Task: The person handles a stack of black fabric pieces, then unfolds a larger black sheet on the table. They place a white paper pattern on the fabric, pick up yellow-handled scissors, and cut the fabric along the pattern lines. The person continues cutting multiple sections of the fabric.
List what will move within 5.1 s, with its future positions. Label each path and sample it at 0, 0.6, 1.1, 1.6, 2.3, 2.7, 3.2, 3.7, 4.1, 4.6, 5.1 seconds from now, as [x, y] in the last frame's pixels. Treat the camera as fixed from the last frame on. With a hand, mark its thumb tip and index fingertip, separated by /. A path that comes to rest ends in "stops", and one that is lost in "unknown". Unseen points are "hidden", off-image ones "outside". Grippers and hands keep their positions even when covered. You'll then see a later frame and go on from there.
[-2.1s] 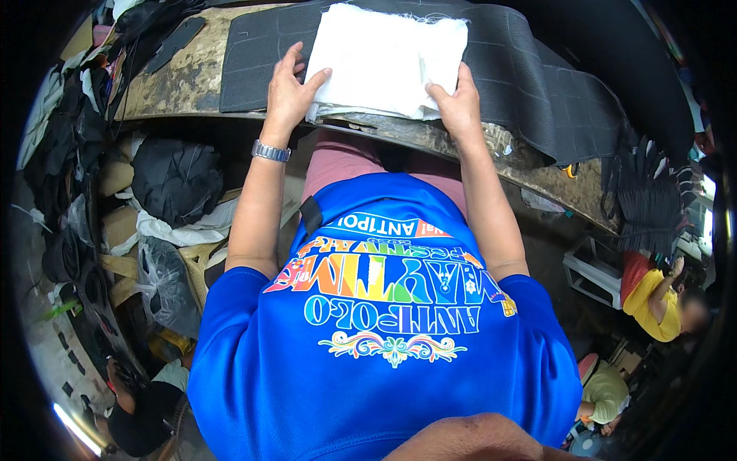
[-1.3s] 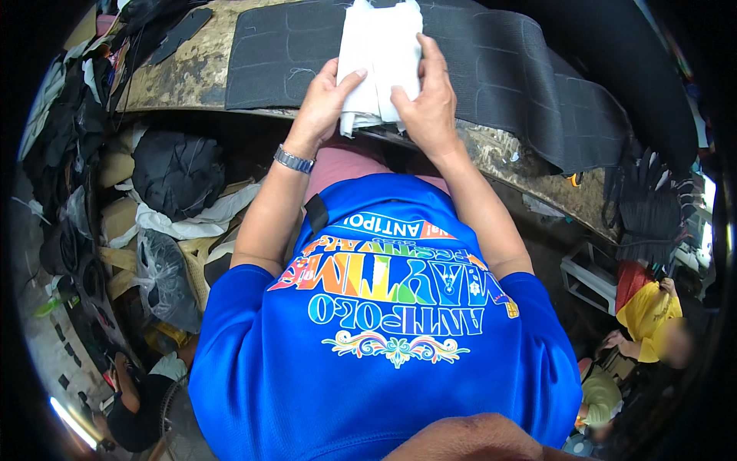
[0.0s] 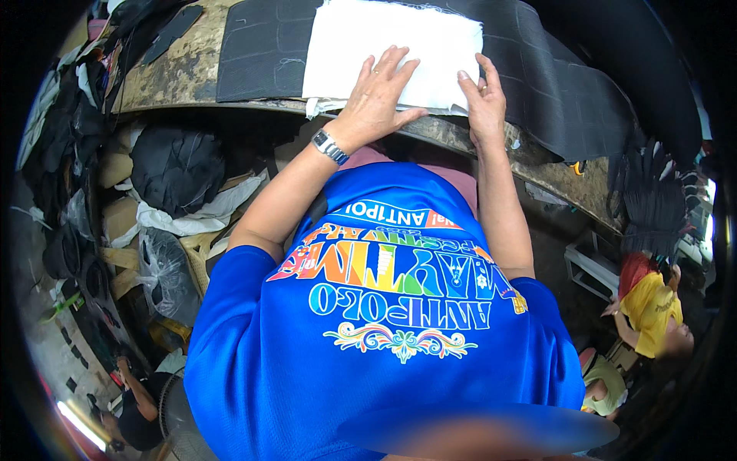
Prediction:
folded white cloth: [394, 53] [377, 55] [351, 54] [337, 56] [390, 49] [376, 51] [356, 51] [345, 42] [299, 58] [174, 66] [169, 68]
long black fabric sheet with chalk lines: [512, 63] [512, 63] [512, 63] [512, 63] [512, 63] [512, 63] [512, 63] [512, 63] [512, 63] [512, 63] [458, 55]
left hand: [419, 104]/[417, 62] [266, 48]/[280, 34] [244, 67]/[233, 56] [202, 86]/[206, 71] [402, 92]/[402, 62] [323, 59]/[288, 35] [342, 63]/[321, 46] [337, 50]/[342, 39] [293, 59]/[297, 49] [177, 64]/[153, 83] [297, 77]/[292, 63]
right hand: [458, 74]/[474, 56] [457, 79]/[476, 59] [455, 78]/[479, 59] [457, 81]/[482, 59] [453, 80]/[480, 58] [429, 61]/[448, 25] [383, 61]/[403, 31] [362, 81]/[368, 32] [348, 113]/[341, 100] [450, 130]/[448, 120] [577, 117]/[585, 117]

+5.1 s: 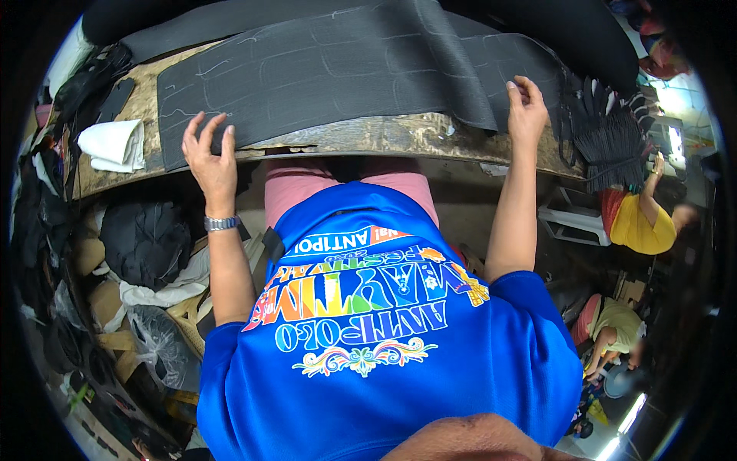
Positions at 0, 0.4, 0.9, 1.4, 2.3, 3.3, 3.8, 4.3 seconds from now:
long black fabric sheet with chalk lines: [368, 63] [366, 65] [351, 67] [336, 69] [358, 70] [351, 67] [345, 65] [362, 64]
yellow-handled scissors: hidden hidden hidden hidden [507, 126] [412, 107] [464, 97] [474, 96]
left hand: [227, 129]/[219, 117] [242, 131]/[222, 114] [239, 130]/[216, 114] [260, 133]/[231, 112] [313, 144]/[307, 104] [402, 156]/[414, 136] [237, 160]/[234, 145] [248, 137]/[239, 121]
right hand: [504, 84]/[512, 80] [485, 97]/[502, 91] [543, 83]/[551, 85] [496, 75]/[500, 62] [505, 133]/[515, 128] [417, 125]/[415, 125] [473, 107]/[464, 113] [481, 102]/[473, 109]

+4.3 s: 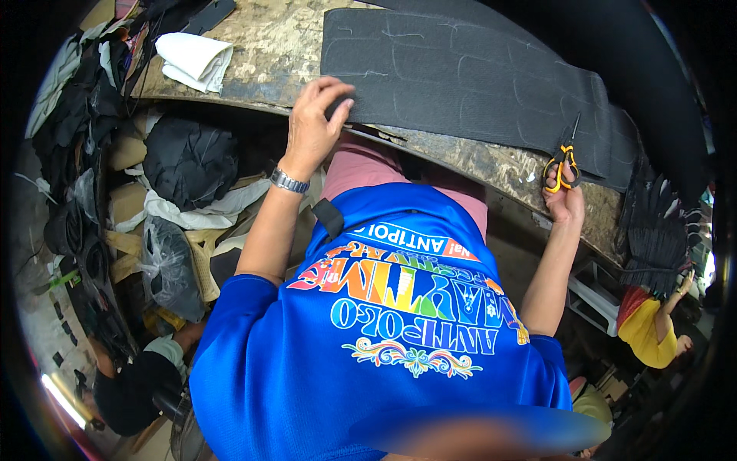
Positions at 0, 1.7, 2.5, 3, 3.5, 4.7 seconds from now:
long black fabric sheet with chalk lines: [484, 83] [318, 79] [421, 137] [439, 128] [453, 71] [478, 93]
yellow-handled scissors: [565, 156] [555, 150] [549, 156] [618, 186] [628, 140] [571, 76]
left hand: [350, 104]/[347, 84] [192, 14]/outside [438, 123]/[437, 109] [313, 55]/[325, 29] outside [459, 199]/[476, 174]
right hand: [567, 162]/[557, 165] [533, 159]/[532, 155] [518, 185]/[523, 163] [582, 198]/[591, 180] [598, 157]/[611, 138] [540, 69]/[555, 79]

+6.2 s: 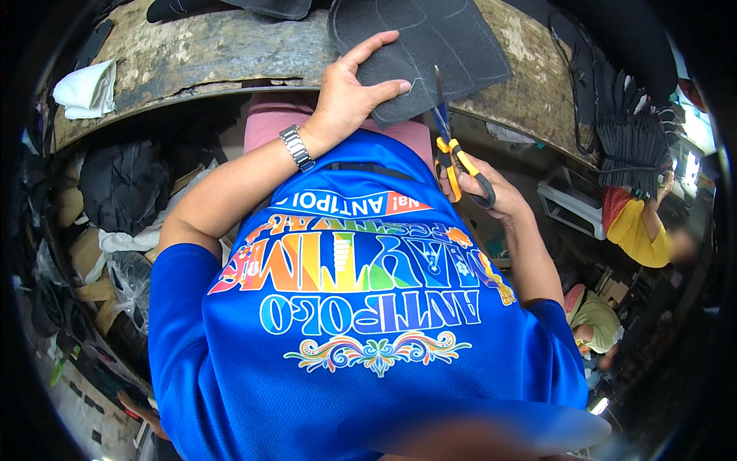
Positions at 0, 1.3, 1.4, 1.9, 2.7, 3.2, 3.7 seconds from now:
long black fabric sheet with chalk lines: [420, 40] [417, 38] [423, 42] [409, 49] [406, 51] [395, 54] [394, 46]
yellow-handled scissors: [449, 146] [448, 140] [449, 143] [447, 150] [446, 145] [439, 133] [432, 121]
left hand: [407, 90]/[397, 39] [403, 75]/[386, 25] [392, 69]/[374, 17] [391, 88]/[359, 13] [380, 73]/[368, 21] [379, 92]/[348, 18] [380, 104]/[356, 26]
right hand: [454, 176]/[442, 173] [446, 168]/[448, 172] [450, 170]/[450, 174] [459, 175]/[444, 182] [442, 162]/[439, 172] [437, 158]/[430, 165] [434, 138]/[426, 147]

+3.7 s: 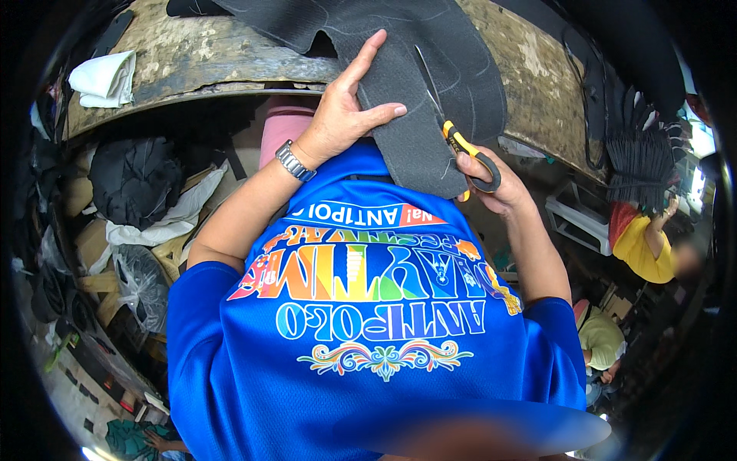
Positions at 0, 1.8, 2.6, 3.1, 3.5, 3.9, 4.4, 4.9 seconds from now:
long black fabric sheet with chalk lines: [417, 58] [392, 42] [380, 34] [376, 36] [373, 37] [366, 36] [358, 36] [350, 36]
yellow-handled scissors: [450, 133] [439, 136] [429, 126] [422, 115] [421, 120] [415, 114] [405, 99] [401, 100]
left hand: [400, 114]/[381, 36] [374, 83]/[332, 7] [370, 94]/[322, 16] unknown
right hand: [452, 150]/[443, 158] [451, 165]/[437, 160] [434, 157]/[430, 153] [427, 145]/[423, 142] [429, 150]/[428, 151] [422, 142]/[420, 145] [409, 120]/[416, 139] [407, 121]/[413, 140]

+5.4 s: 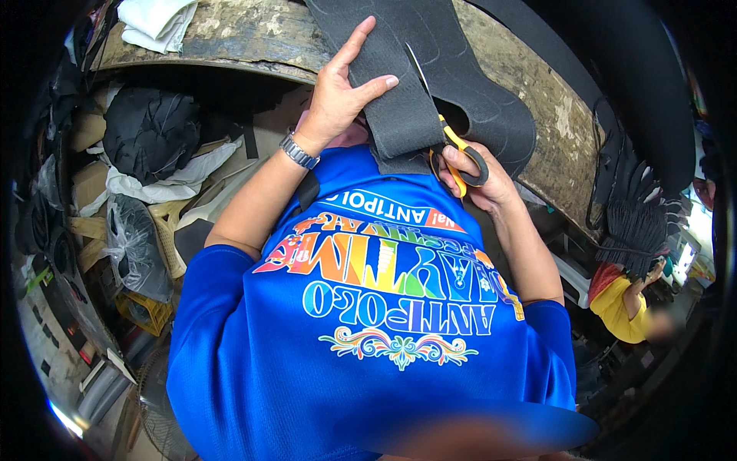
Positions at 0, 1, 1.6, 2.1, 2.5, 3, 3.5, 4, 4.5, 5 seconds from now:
long black fabric sheet with chalk lines: [415, 60] [411, 55] [410, 48] [406, 50] [401, 45] [405, 42] [405, 39] stops
yellow-handled scissors: [444, 127] [439, 113] [440, 111] [434, 114] [433, 113] [439, 108] [438, 103] [441, 108] [442, 101] [441, 96]
left hand: [395, 84]/[373, 21] [389, 58]/[371, 11] [400, 85]/[375, 15] [384, 57]/[371, 17] [379, 61]/[360, 7] [391, 69]/[368, 8] [401, 86]/[379, 20] [388, 63]/[366, 5] [393, 79]/[368, 9] [400, 93]/[381, 21]
right hand: [442, 147]/[440, 161] [441, 132]/[435, 144] [440, 134]/[430, 150] [431, 138]/[429, 149] [436, 137]/[429, 151] [442, 133]/[425, 136] [442, 126]/[431, 138] [444, 135]/[430, 134] [443, 122]/[427, 124] [441, 120]/[437, 127]

